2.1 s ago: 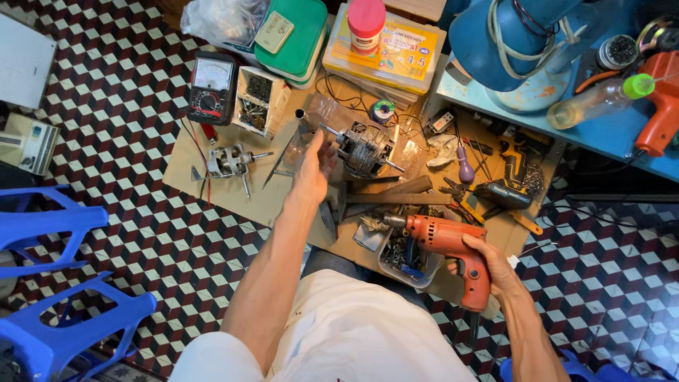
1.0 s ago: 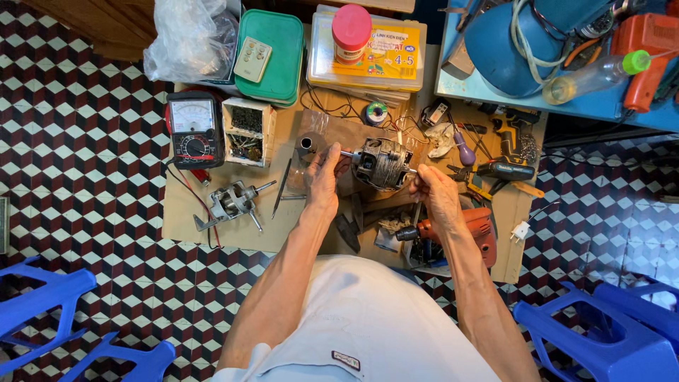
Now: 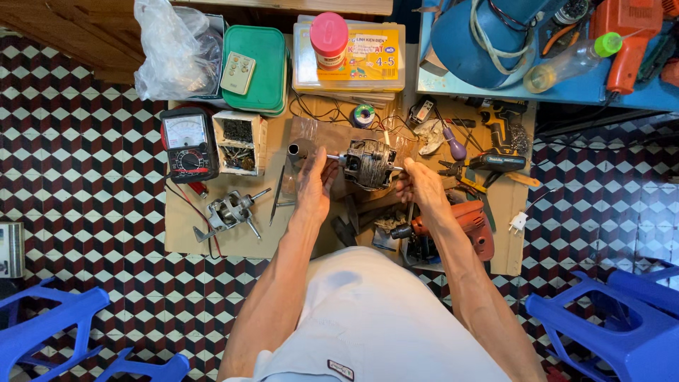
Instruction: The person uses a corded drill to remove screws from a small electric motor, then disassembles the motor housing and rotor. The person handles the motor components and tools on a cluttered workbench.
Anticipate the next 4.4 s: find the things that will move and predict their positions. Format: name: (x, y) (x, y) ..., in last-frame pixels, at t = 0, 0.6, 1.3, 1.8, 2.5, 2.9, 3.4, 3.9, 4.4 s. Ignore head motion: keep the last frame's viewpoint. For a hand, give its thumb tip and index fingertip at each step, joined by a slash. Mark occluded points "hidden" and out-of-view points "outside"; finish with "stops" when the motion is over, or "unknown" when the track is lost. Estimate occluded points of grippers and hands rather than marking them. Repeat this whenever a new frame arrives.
electric motor with dark stator and wires: (367, 164) (376, 160) (397, 148) (409, 143) (397, 123) (350, 146) (322, 144) (370, 156) (398, 166)
left hand: (323, 154)/(323, 152) (382, 180)/(392, 126) (409, 177)/(402, 119) (423, 163)/(428, 107) (422, 152)/(386, 101) (331, 144)/(329, 136) (297, 145)/(309, 132) (338, 141)/(359, 135) (382, 162)/(379, 154)
right hand: (409, 162)/(403, 178) (407, 155)/(398, 169) (434, 136)/(424, 146) (442, 131)/(430, 134) (484, 130)/(474, 129) (484, 193)/(474, 194) (440, 233)/(430, 235) (471, 266)/(468, 265) (498, 211)/(501, 209)

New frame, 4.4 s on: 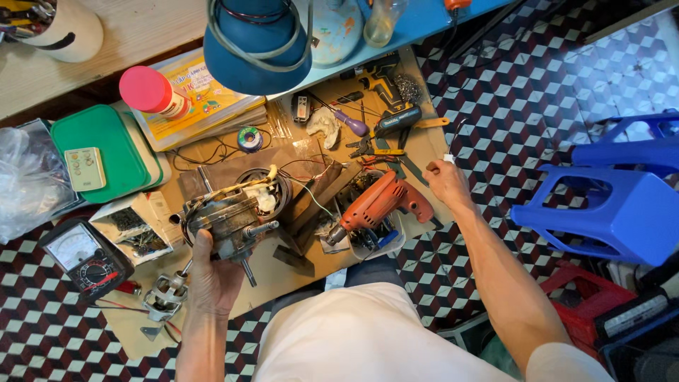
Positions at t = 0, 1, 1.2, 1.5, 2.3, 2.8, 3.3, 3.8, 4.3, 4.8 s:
electric motor with dark stator and wires: (226, 223) (270, 228) (266, 227) (261, 229) (308, 219) (299, 221) (261, 218) (267, 217) (225, 226) (217, 233)
flat dark metal file: (415, 171) (300, 166) (302, 179) (325, 164) hidden hidden (307, 191) (356, 184) (418, 167) (371, 201)
left hand: (198, 232)/(220, 206) (258, 215)/(270, 207) (252, 217)/(270, 209) (238, 220)/(269, 210) (313, 255)/(254, 197) (321, 261)/(258, 186) (305, 236)/(237, 191) (302, 229)/(236, 193) (187, 227)/(210, 211) (192, 227)/(214, 208)
right hand: (423, 173)/(428, 167) (330, 188)/(332, 178) (317, 188)/(323, 183) (329, 183)/(332, 176) (336, 171)/(313, 174) (326, 168)/(308, 178) (326, 204)/(332, 197) (360, 201)/(367, 203) (420, 178)/(425, 170) (265, 255)/(274, 241)

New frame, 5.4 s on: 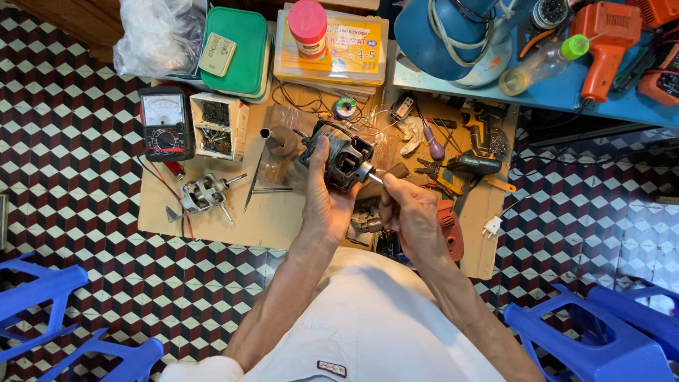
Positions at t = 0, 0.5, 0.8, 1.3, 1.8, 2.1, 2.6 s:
electric motor with dark stator and wires: (339, 156) (343, 157) (346, 162) (347, 159) (358, 161) (355, 163) (359, 167)
left hand: (322, 148)/(332, 140) (324, 146)/(337, 141) (330, 146)/(342, 144) (340, 150)/(348, 149) (357, 160)/(345, 142) (349, 153)/(353, 148) (364, 159)/(354, 144)
right hand: (391, 180)/(388, 204) (386, 189)/(390, 202) (383, 192)/(397, 192) (395, 191)/(402, 193) (415, 182)/(422, 208) (406, 192)/(406, 201) (408, 198)/(402, 225)

